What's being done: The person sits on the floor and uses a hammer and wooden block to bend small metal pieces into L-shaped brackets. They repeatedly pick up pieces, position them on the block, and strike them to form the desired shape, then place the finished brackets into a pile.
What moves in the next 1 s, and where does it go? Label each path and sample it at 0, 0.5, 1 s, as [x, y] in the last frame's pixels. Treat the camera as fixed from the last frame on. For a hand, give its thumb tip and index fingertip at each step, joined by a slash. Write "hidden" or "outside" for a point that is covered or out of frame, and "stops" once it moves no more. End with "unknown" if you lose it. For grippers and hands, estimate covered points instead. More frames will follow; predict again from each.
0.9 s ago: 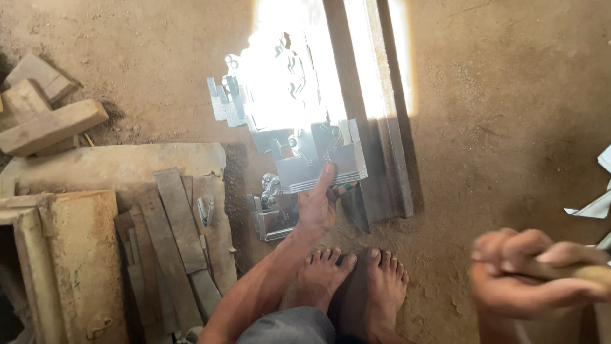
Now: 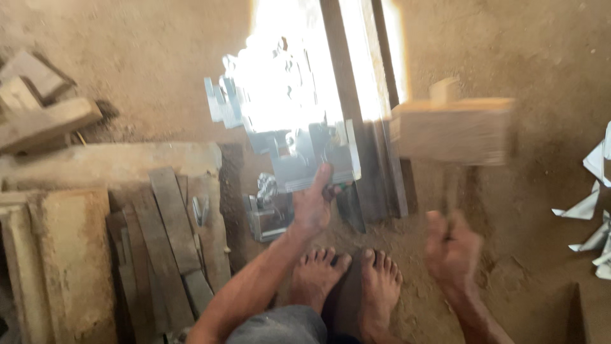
wooden mallet: [452, 143] [431, 170] [564, 279]
embossed sheet metal piece: [316, 160] [332, 188] [331, 188]
left hand: [326, 167]/[322, 156] [327, 173]/[343, 148] [320, 169]/[343, 147]
right hand: [434, 218]/[439, 232] [439, 234]/[425, 244] [521, 271]/[490, 262]

